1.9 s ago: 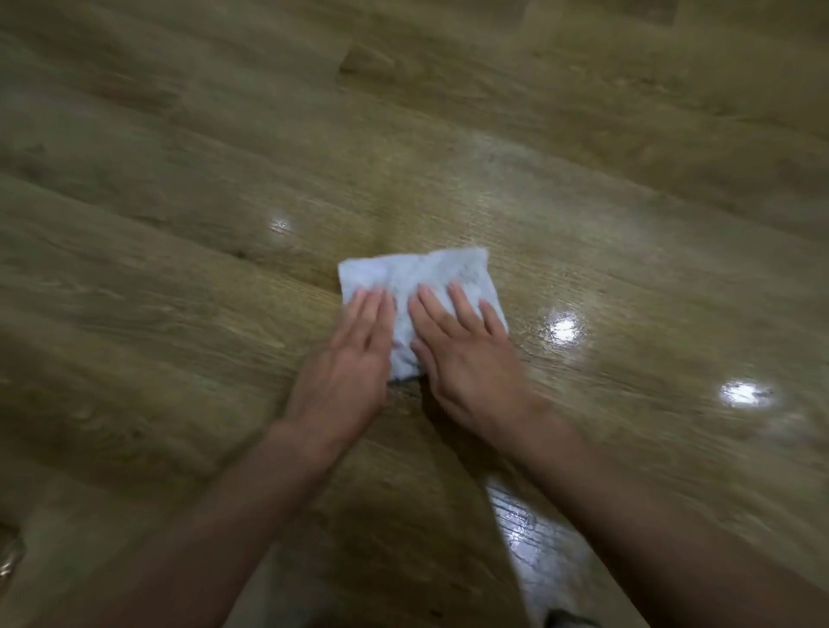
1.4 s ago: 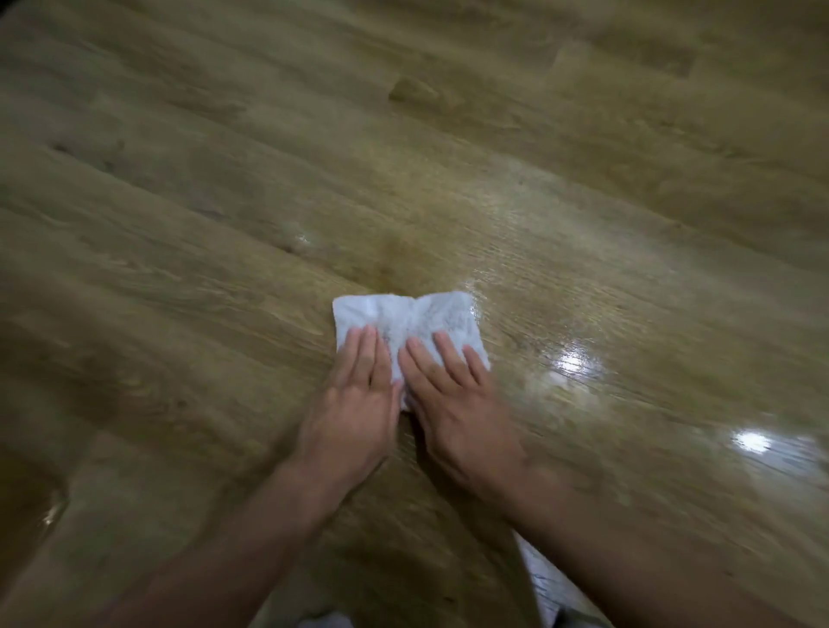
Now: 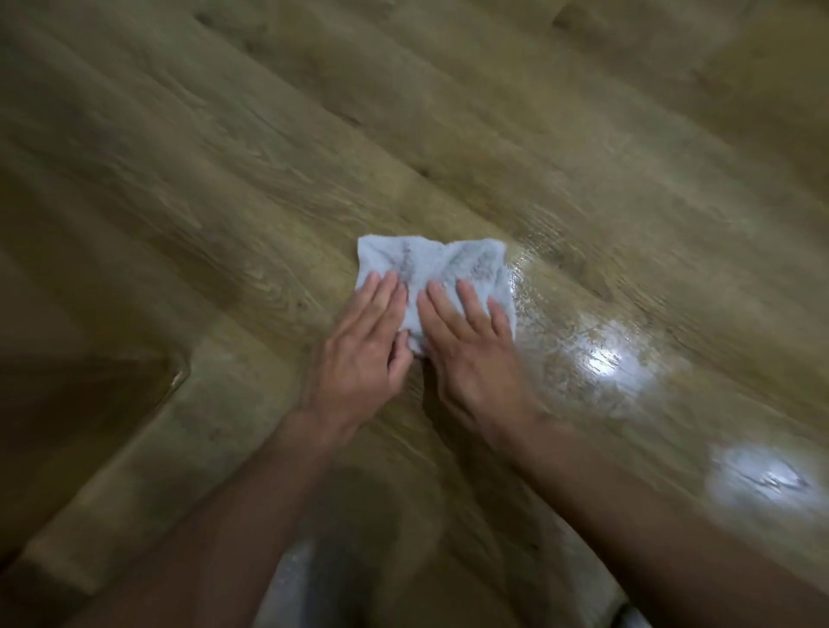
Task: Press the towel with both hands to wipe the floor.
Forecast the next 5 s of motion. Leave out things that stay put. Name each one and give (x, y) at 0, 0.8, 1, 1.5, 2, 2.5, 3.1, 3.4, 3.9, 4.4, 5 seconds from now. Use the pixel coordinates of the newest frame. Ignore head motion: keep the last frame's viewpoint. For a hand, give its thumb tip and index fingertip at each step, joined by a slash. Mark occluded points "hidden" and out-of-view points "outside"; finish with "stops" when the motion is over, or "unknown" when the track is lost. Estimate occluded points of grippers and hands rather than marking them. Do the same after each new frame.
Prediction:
white towel: (435, 293) (421, 333) (397, 251) (549, 384) (649, 536) (645, 434) (799, 523) outside outside outside (537, 490)
left hand: (401, 334)/(399, 295) (391, 380)/(366, 335) (367, 277)/(357, 226) (523, 398)/(536, 342) (603, 542)/(627, 483) (612, 470)/(620, 407) (742, 533)/(765, 496) outside/(802, 604) outside outside (550, 548)/(490, 491)
right hand: (435, 350)/(426, 296) (450, 371)/(418, 333) (413, 283)/(392, 241) (589, 415)/(546, 377) (646, 622)/(621, 543) (652, 502)/(640, 445) (777, 602)/(784, 541) outside outside outside (550, 548)/(526, 485)

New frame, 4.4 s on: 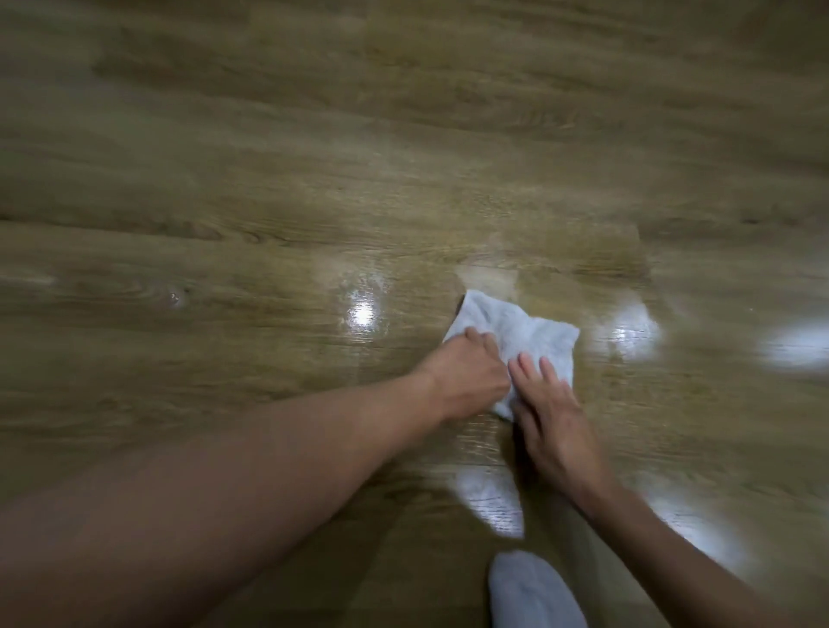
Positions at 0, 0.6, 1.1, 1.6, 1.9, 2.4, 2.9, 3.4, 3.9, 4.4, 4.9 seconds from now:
white towel: (510, 352) (194, 397) (110, 447) (47, 502) (101, 576) outside outside outside outside outside outside
left hand: (491, 367)/(486, 359) (206, 429)/(170, 426) (113, 497)/(75, 487) (29, 539)/outside outside outside outside outside outside outside outside
right hand: (519, 403)/(512, 363) (231, 434)/(183, 399) (163, 487)/(113, 458) (121, 491)/(53, 502) (182, 551)/(112, 591) outside outside outside outside outside outside

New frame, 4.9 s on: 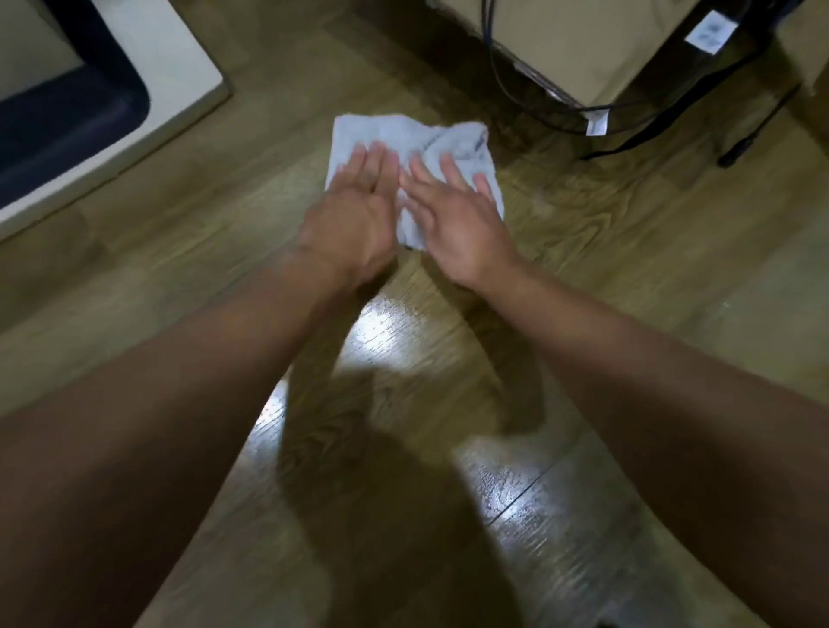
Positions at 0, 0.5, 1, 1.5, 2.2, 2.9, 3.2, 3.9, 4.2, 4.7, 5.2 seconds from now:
white towel: (412, 177) (329, 294) (326, 349) (211, 318) (153, 409) (223, 440) (172, 383) (175, 428) (270, 498) (166, 493) (32, 597)
left hand: (385, 210)/(377, 151) (311, 330)/(289, 274) (312, 387)/(285, 325) (216, 362)/(179, 304) (162, 457)/(120, 412) (249, 489)/(198, 438) (197, 422)/(133, 374) (199, 474)/(138, 423) (296, 555)/(248, 499) (178, 539)/(124, 489) outside
right hand: (413, 201)/(398, 174) (335, 324)/(309, 289) (333, 369)/(300, 334) (229, 368)/(212, 330) (172, 441)/(136, 407) (271, 465)/(225, 438) (201, 393)/(150, 369) (208, 445)/(160, 412) (325, 527)/(278, 496) (218, 513)/(153, 485) (87, 592)/(29, 575)

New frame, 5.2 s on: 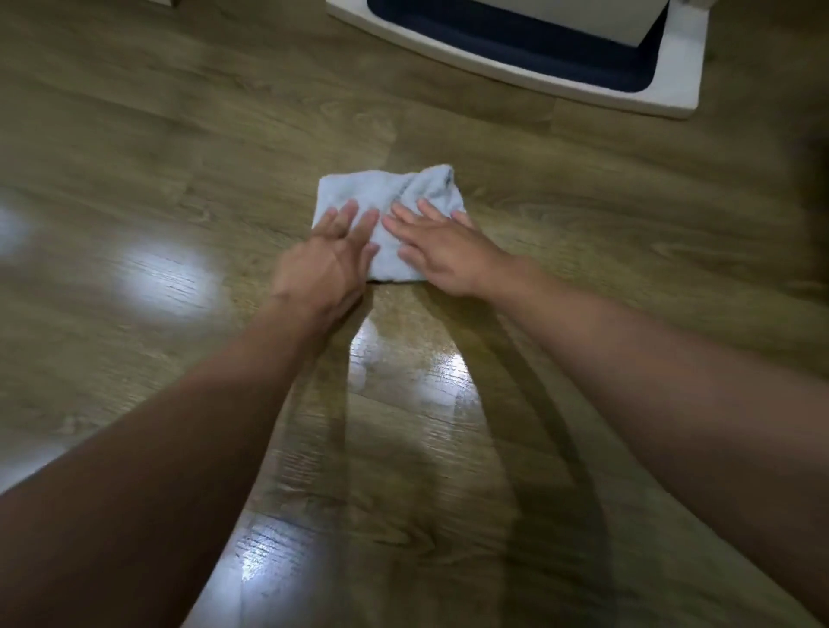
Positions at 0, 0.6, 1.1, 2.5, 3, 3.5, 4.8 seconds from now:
white towel: (389, 224) (330, 230) (445, 299) (536, 338) (587, 353) (644, 421) (756, 571)
left hand: (372, 250)/(369, 209) (306, 256)/(306, 218) (427, 336)/(432, 278) (519, 361)/(530, 309) (574, 380)/(586, 333) (619, 445)/(651, 392) (731, 600)/(765, 557)
right hand: (407, 248)/(391, 216) (358, 268)/(336, 227) (504, 336)/(452, 300) (554, 382)/(545, 338) (601, 398)/(592, 351) (660, 465)/(652, 414) outside/(754, 579)

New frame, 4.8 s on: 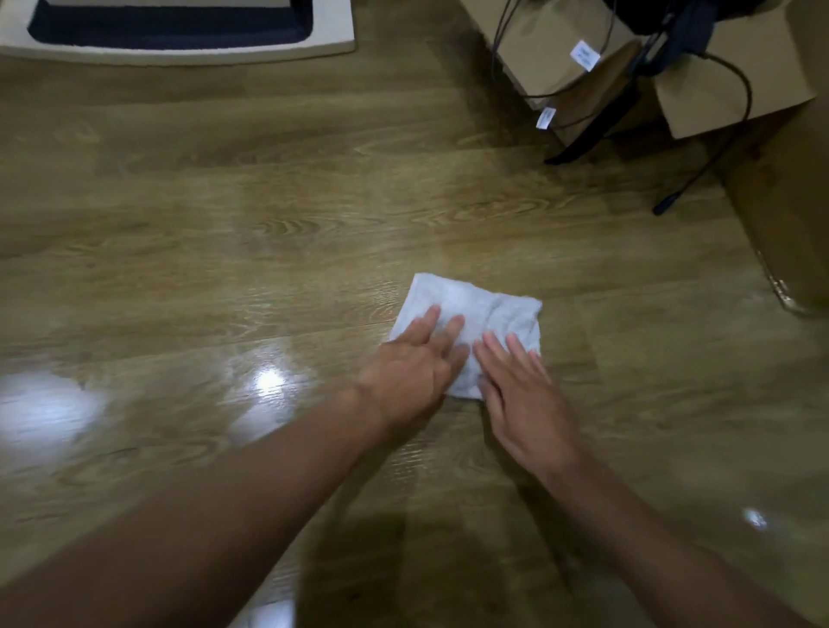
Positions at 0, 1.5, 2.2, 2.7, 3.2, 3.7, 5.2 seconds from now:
white towel: (466, 335) (501, 380) (412, 356) (361, 413) (343, 485) (300, 455) (297, 564)
left hand: (446, 359)/(469, 323) (476, 403)/(490, 356) (378, 379)/(392, 332) (331, 461)/(340, 412) (303, 553)/(315, 495) (274, 519)/(280, 457) (275, 605)/(262, 531)
right hand: (484, 379)/(480, 345) (501, 413)/(496, 377) (412, 371)/(403, 336) (365, 445)/(353, 406) (360, 518)/(335, 479) (337, 493)/(311, 459) (300, 593)/(282, 537)

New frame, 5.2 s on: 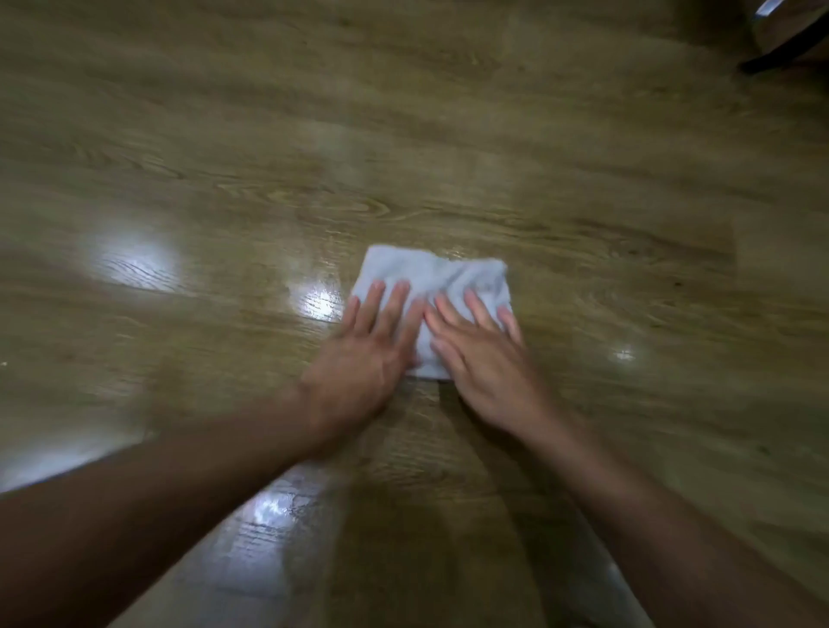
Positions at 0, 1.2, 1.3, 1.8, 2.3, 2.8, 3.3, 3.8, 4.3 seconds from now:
white towel: (430, 309) (537, 397) (541, 363) (537, 310) (633, 316) (659, 417) (699, 481) (744, 445) (782, 426)
left hand: (406, 332)/(403, 281) (509, 414)/(535, 372) (507, 377)/(538, 339) (510, 343)/(533, 303) (599, 335)/(620, 293) (629, 422)/(655, 383) (677, 497)/(702, 463) (704, 474)/(747, 447) (752, 440)/(782, 405)
right hand: (433, 324)/(422, 287) (539, 452)/(532, 408) (536, 421)/(534, 374) (542, 377)/(543, 331) (636, 353)/(634, 311) (670, 452)/(662, 408) (695, 550)/(686, 501) (724, 529)/(740, 476) (775, 475)/(787, 426)

